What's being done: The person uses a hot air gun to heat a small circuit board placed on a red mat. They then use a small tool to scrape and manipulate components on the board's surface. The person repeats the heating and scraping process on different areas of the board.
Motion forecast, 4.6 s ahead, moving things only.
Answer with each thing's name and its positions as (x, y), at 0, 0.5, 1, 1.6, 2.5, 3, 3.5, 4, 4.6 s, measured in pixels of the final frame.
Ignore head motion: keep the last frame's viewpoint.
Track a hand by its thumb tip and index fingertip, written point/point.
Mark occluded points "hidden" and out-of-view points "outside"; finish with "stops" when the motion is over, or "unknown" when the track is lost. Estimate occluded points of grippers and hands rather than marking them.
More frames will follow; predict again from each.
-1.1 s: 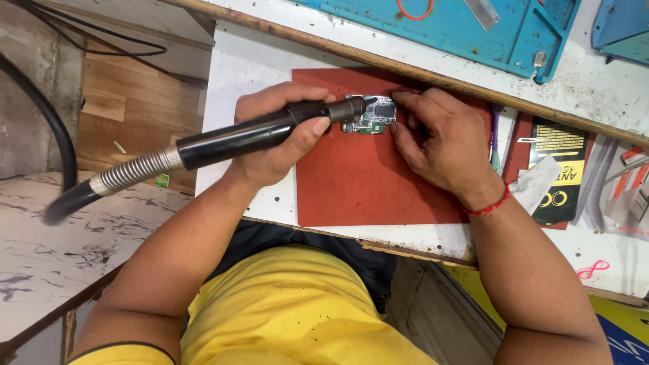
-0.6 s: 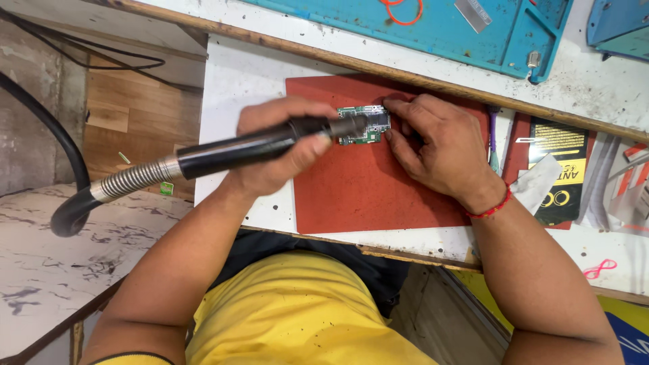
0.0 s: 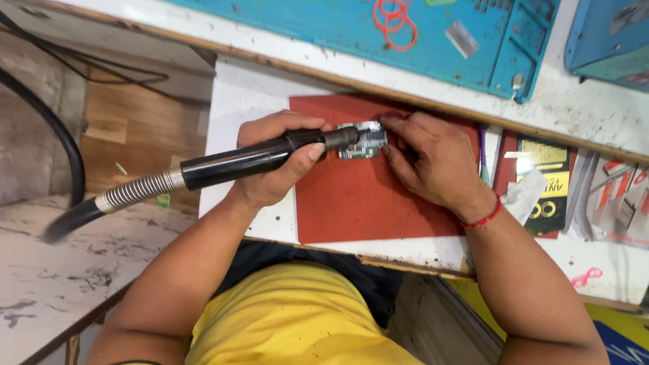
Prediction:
black hot air gun with hose: (256, 158) (261, 157) (263, 162) (267, 172) (270, 162) (266, 167) (274, 173) (265, 154) (273, 161)
left hand: (320, 155)/(324, 134) (321, 150)/(326, 128) (328, 162)/(332, 135) (331, 164)/(333, 139) (333, 159)/(334, 133) (331, 163)/(334, 140) (336, 173)/(334, 144) (331, 156)/(336, 134) (335, 162)/(337, 134)

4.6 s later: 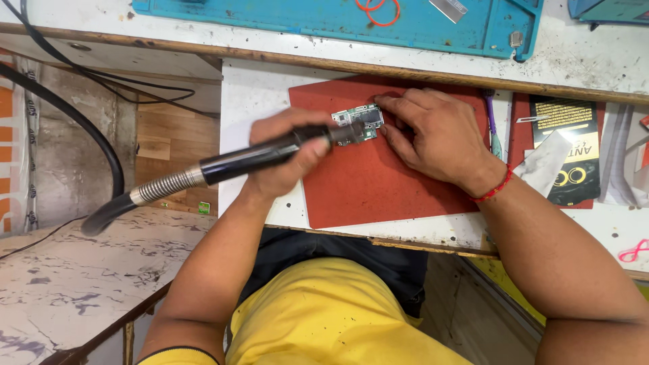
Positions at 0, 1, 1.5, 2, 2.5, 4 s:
left hand: (324, 147)/(325, 122) (327, 143)/(326, 111) (325, 144)/(324, 117) (315, 135)/(315, 109) (320, 144)/(322, 119) (320, 149)/(322, 124)

